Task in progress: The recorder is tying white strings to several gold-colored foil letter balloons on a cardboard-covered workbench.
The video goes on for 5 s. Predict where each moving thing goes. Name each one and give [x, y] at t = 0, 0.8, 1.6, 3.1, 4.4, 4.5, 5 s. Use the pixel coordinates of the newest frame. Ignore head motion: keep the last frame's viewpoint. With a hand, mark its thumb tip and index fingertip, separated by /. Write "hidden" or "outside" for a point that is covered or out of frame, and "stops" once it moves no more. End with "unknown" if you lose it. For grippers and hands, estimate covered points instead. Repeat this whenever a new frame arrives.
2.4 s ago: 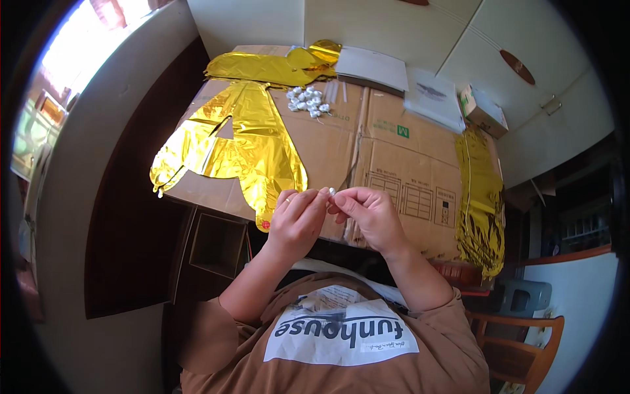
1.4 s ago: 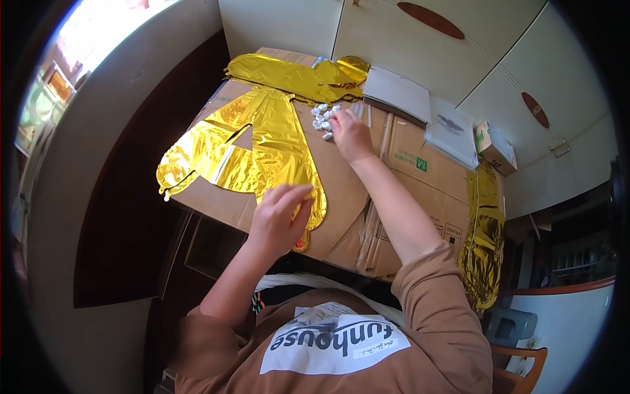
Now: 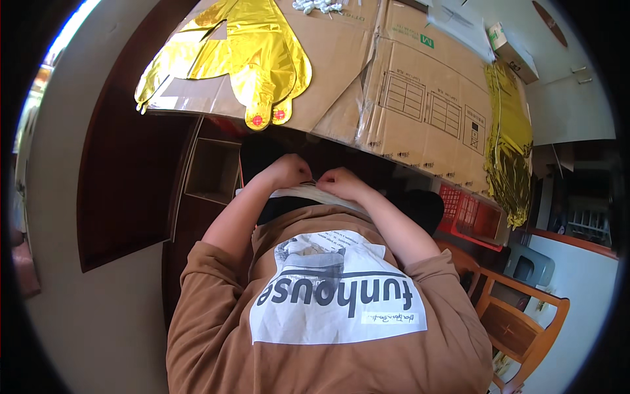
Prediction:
white ribbon string: hidden hidden [309, 173] [277, 197] [376, 110] [369, 117] [357, 110]
left hand: [308, 178]/[308, 177] [303, 174]/[304, 172] [303, 168]/[303, 166] [329, 195]/[333, 187] [359, 126]/[372, 130] [354, 123]/[368, 124] [325, 118]/[331, 112]
right hand: [318, 186]/[320, 184] [323, 180]/[324, 178] [315, 178]/[315, 176] [468, 368]/[501, 233] [395, 82]/[403, 89] [393, 87]/[401, 94] [393, 97]/[396, 104]

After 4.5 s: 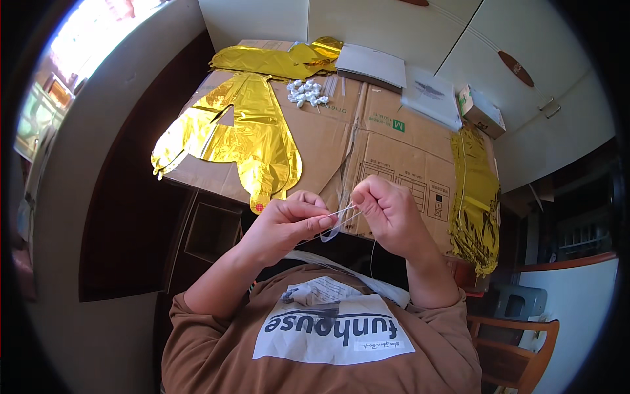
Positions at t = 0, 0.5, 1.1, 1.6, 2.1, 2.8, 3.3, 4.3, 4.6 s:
white ribbon string: [340, 217] [332, 210] [312, 189] [352, 238] [355, 234] [328, 182] [329, 175] [366, 225] [360, 222]
left hand: [330, 221]/[339, 219] [310, 217]/[315, 212] [312, 203]/[321, 195] [337, 243]/[343, 239] [330, 229]/[333, 233] [320, 204]/[326, 205] [328, 203]/[332, 202] [345, 220]/[357, 212] [345, 217]/[353, 212]
right hand: [356, 196]/[362, 199] [358, 199]/[360, 202] [326, 230]/[328, 227] [351, 222]/[355, 222] [355, 228]/[363, 229] [348, 240]/[352, 239] [349, 241]/[354, 237] [357, 203]/[360, 209] [356, 201]/[357, 208]

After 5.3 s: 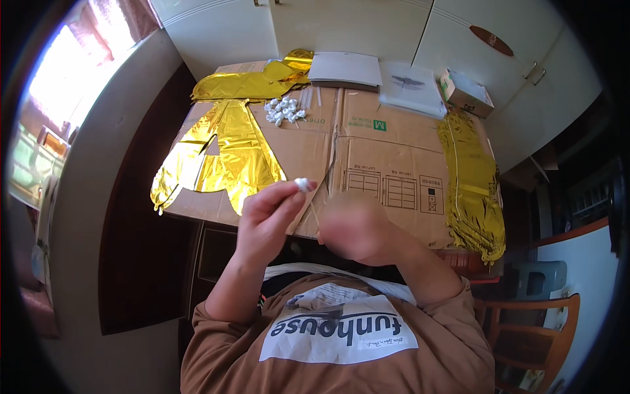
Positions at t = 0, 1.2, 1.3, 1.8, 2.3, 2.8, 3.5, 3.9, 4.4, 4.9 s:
white ribbon string: [303, 185] [328, 195] [343, 217] [331, 205] [332, 223] [334, 232] [333, 238] [335, 221] [329, 215] [332, 222]
left hand: [309, 207]/[318, 199] [328, 213]/[334, 207] [332, 222]/[341, 216] [333, 218]/[334, 214] [332, 231]/[335, 228] [333, 233]/[337, 231] [322, 223]/[333, 228] [333, 229]/[335, 220] [323, 219]/[329, 216] [327, 227]/[327, 220]
right hand: [326, 226]/[332, 227] [333, 217]/[340, 218] [340, 199]/[347, 201] [337, 210]/[342, 199] [345, 225]/[338, 213] [340, 241]/[343, 228] [341, 239]/[346, 231] [343, 223]/[343, 224] [338, 219]/[340, 212] [333, 226]/[337, 217]

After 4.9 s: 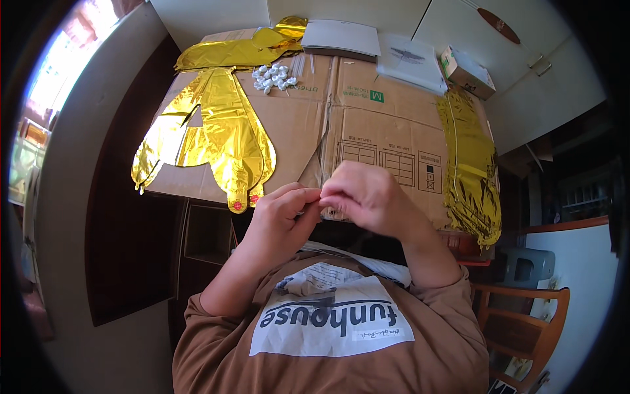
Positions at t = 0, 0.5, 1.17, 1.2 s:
white ribbon string: [326, 199] [329, 205] [317, 187] [316, 186]
left hand: [320, 205]/[320, 197] [321, 206]/[324, 197] [314, 187]/[314, 185] [314, 187]/[313, 184]
right hand: [327, 204]/[332, 193] [337, 190]/[329, 200] [323, 200]/[324, 197] [323, 200]/[323, 196]

